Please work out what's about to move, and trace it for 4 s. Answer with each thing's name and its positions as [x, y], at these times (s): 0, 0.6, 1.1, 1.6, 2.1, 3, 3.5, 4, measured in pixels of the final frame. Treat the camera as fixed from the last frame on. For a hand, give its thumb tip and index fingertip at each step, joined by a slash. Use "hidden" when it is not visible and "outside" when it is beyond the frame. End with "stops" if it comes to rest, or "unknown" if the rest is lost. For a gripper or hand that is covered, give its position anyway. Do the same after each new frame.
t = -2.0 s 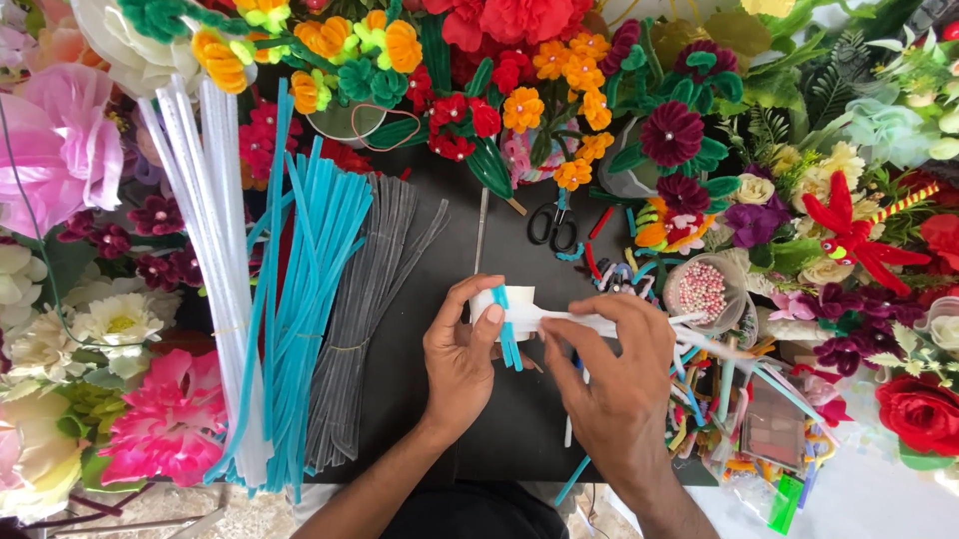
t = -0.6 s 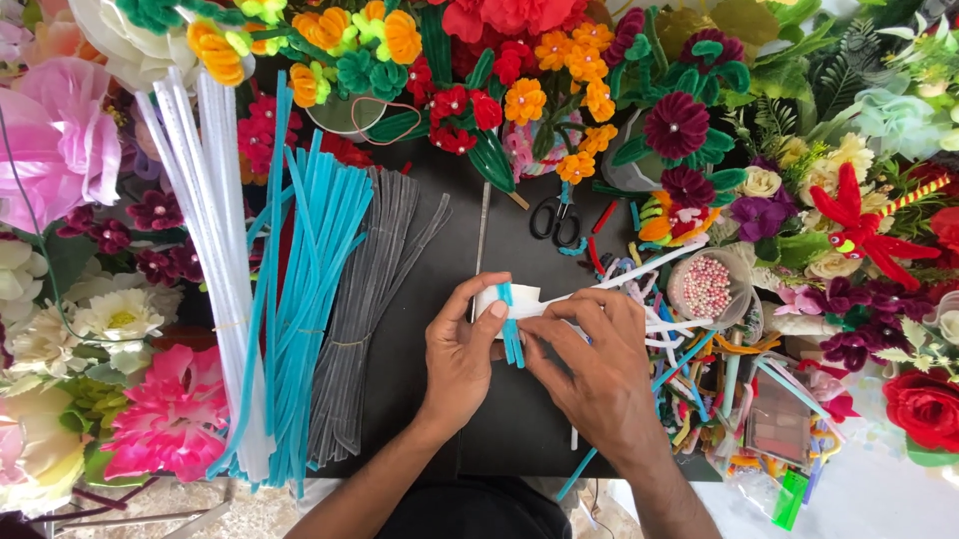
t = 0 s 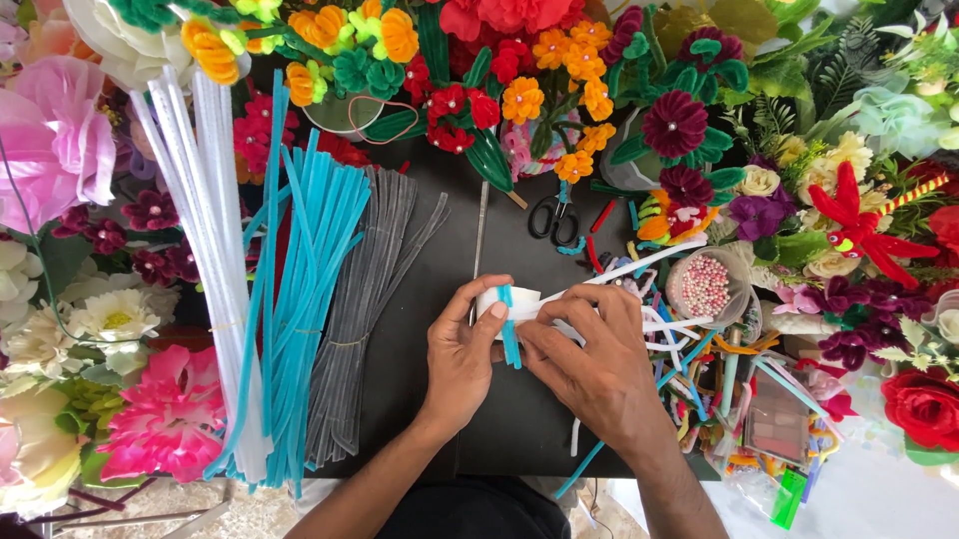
white tube wrapped with white and teal pipe cleaners: [511, 307] [505, 313] [508, 344] [513, 355] [532, 358] [540, 411] [532, 419] [531, 408]
left hand: [500, 306]/[511, 285] [492, 313]/[496, 292] [493, 359]/[498, 333] [499, 368]/[504, 340] [525, 376]/[515, 316] [554, 462]/[572, 366] [563, 473]/[572, 368] [560, 450]/[557, 374]
right hand: [520, 340]/[523, 332] [539, 366]/[529, 388] [535, 367]/[535, 323] [519, 361]/[528, 317] [547, 365]/[557, 320] [547, 421]/[538, 362] [531, 443]/[510, 382] [529, 440]/[524, 373]

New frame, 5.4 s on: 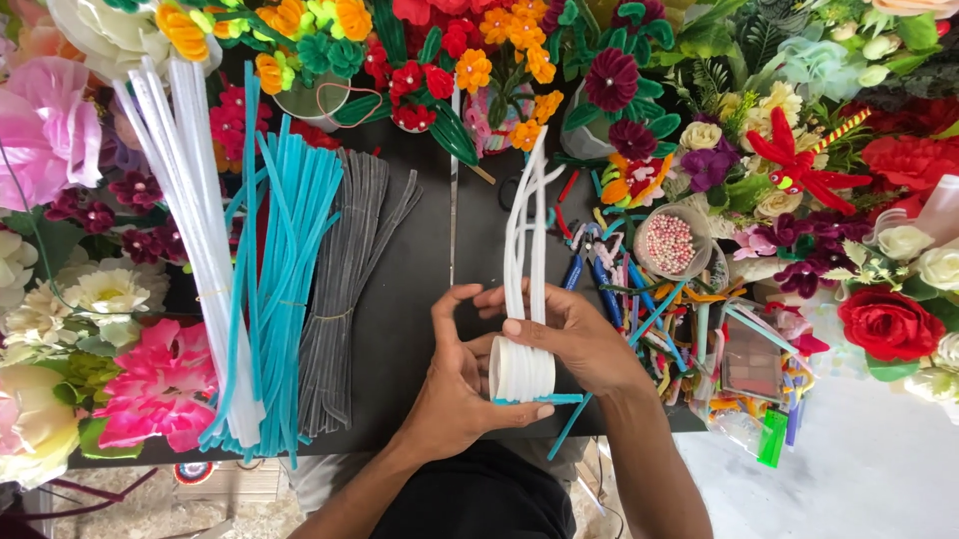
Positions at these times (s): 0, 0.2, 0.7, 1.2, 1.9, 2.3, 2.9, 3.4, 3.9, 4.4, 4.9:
white tube wrapped with white and teal pipe cleaners: [521, 368] [524, 377] [526, 378] [495, 340] [485, 322] [486, 321] [491, 319] stops
left hand: [546, 409]/[496, 294] [550, 421]/[539, 327] [549, 421]/[544, 342] [525, 369]/[513, 311] [516, 357]/[501, 294] [518, 358]/[503, 299] [520, 354]/[508, 299] [520, 346]/[512, 296] [522, 347]/[516, 302] stops
right hand: [505, 326]/[489, 306] [504, 337]/[482, 310] [532, 314]/[498, 332] [527, 352]/[529, 356] [514, 326]/[515, 341] [516, 332]/[516, 343] [522, 330]/[521, 341] [523, 341]/[516, 318] [530, 337]/[516, 322] [505, 340]/[499, 325] [501, 345]/[504, 333]

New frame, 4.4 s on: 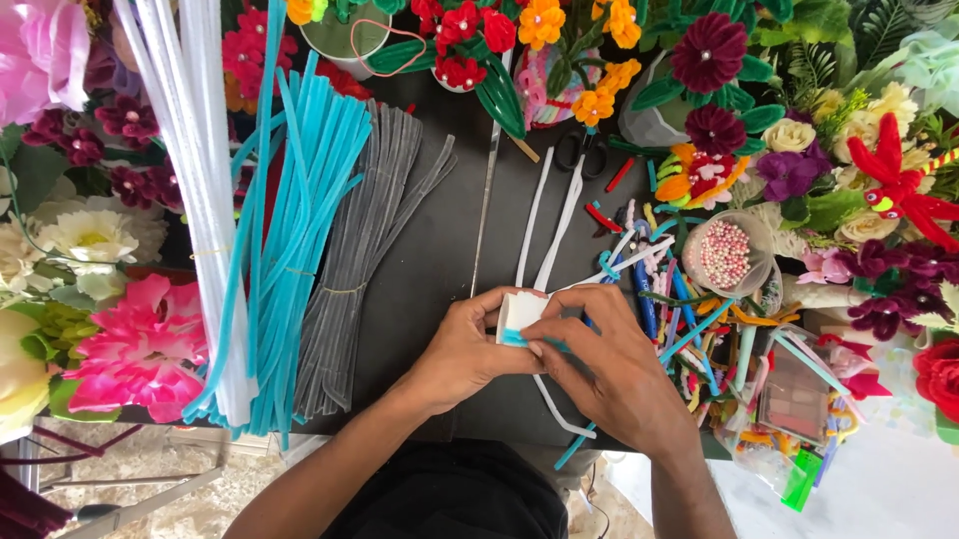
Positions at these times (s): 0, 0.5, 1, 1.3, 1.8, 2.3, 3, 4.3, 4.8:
white tube wrapped with white and teal pipe cleaners: [523, 317] [522, 319] [526, 317] [528, 316] [526, 315] [531, 323] [524, 325] [488, 315] [487, 313]
left hand: [549, 361]/[551, 309] [549, 360]/[549, 310] [555, 358]/[548, 301] [553, 359]/[549, 301] [552, 359]/[547, 301] [555, 361]/[549, 303] [548, 365]/[540, 303] [511, 344]/[515, 290] [512, 343]/[512, 289]
right hand: [536, 349]/[530, 331] [530, 353]/[535, 341] [558, 349]/[555, 334] [561, 351]/[557, 330] [562, 352]/[560, 330] [569, 349]/[562, 330] [558, 345]/[553, 342] [632, 306]/[656, 304] [645, 305]/[665, 291]

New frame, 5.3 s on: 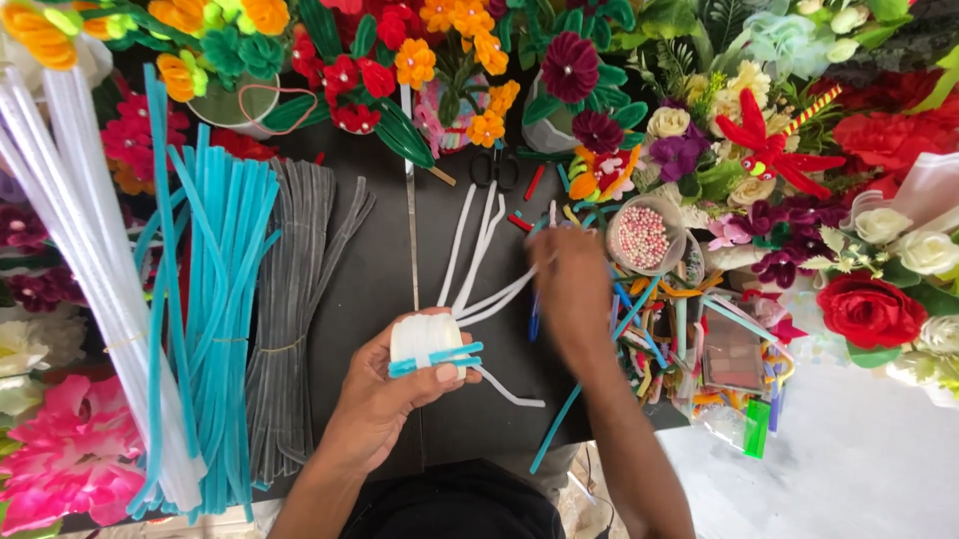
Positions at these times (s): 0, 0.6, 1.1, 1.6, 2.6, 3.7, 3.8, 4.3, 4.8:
white tube wrapped with white and teal pipe cleaners: [427, 344] [419, 331] [409, 325] [415, 321] [429, 320] [433, 323] stops
blue-handled wire cutters: [536, 307] [549, 281] [602, 301] [496, 383] [492, 362] stops
left hand: [454, 371]/[451, 319] [444, 351]/[443, 306] [436, 346]/[436, 302] [443, 338]/[437, 302] [456, 336]/[450, 298] [457, 335]/[456, 303] stops
right hand: [534, 249]/[535, 253] [539, 316]/[586, 291] [613, 339]/[631, 295] [523, 418]/[504, 365] [504, 390]/[486, 365] [506, 387]/[489, 367] stops

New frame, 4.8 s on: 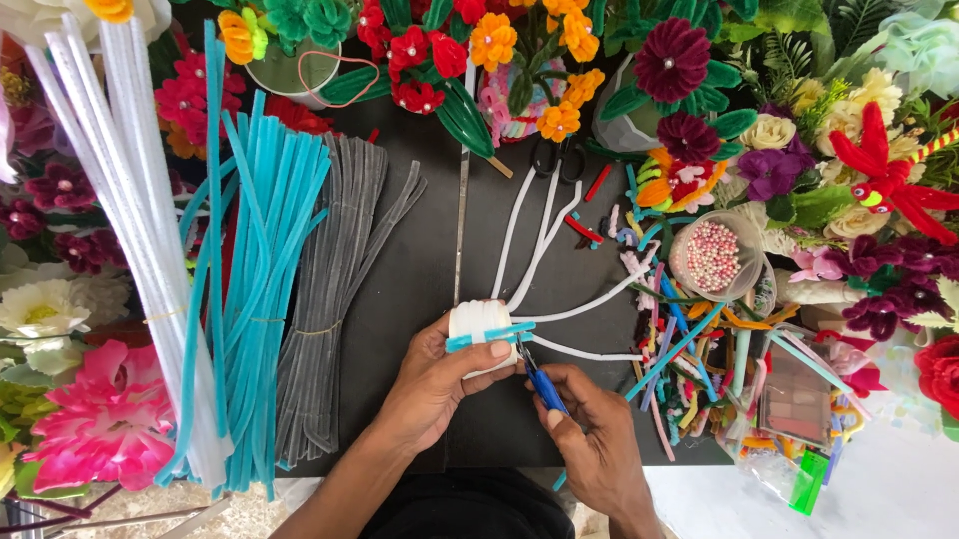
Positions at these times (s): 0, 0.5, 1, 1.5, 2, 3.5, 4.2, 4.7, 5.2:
blue-handled wire cutters: [544, 385] [597, 353] [590, 310] stops
left hand: [505, 346]/[506, 312] [496, 339]/[499, 307] [510, 350]/[507, 314] [511, 353]/[507, 312] [513, 352]/[508, 310] [527, 373]/[513, 318] [527, 371]/[515, 314] [526, 375]/[515, 320] [522, 368]/[517, 318]
right hand: [548, 402]/[526, 385] [585, 371]/[596, 347] [548, 365]/[547, 358] [521, 364]/[521, 345] [520, 363]/[522, 348] [533, 360]/[530, 361] [542, 350]/[529, 348] [535, 352]/[531, 359] [532, 353]/[531, 360]

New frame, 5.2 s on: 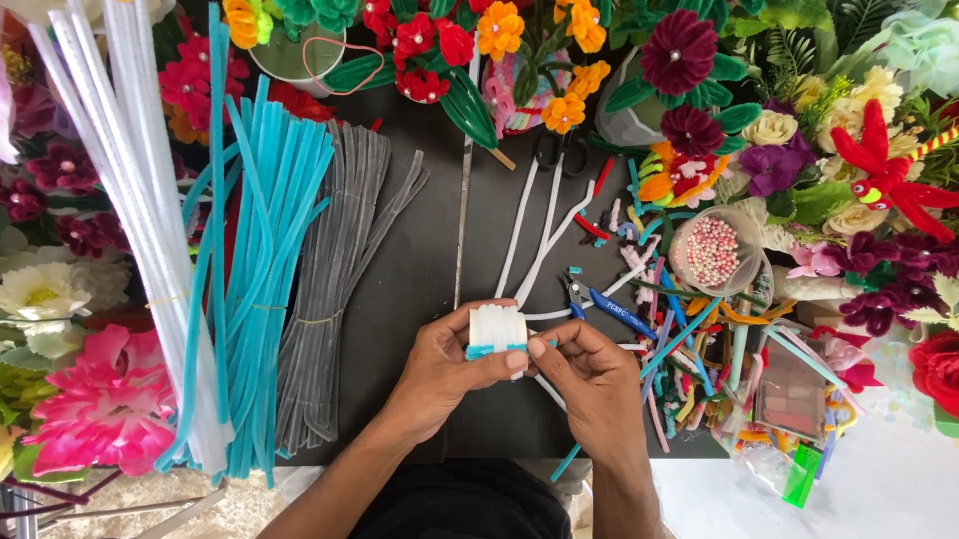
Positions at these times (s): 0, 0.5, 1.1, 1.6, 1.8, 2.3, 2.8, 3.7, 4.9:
blue-handled wire cutters: [590, 301] [590, 301] [590, 308] [596, 368] [553, 387] [548, 381] [549, 381] [551, 380] [589, 291]
left hand: [524, 359]/[519, 310] [514, 350]/[512, 311] [510, 344]/[508, 306] [511, 338]/[507, 301] [509, 335]/[506, 299] [510, 337]/[508, 299] [511, 338]/[510, 301] [513, 338]/[510, 303] [519, 343]/[514, 302]
right hand: [534, 344]/[532, 352] [547, 342]/[537, 351] [575, 346]/[632, 309] [604, 396]/[577, 350] [564, 415]/[542, 380] [557, 405]/[536, 384] [562, 399]/[539, 399] [562, 400]/[543, 408] [550, 357]/[554, 339]

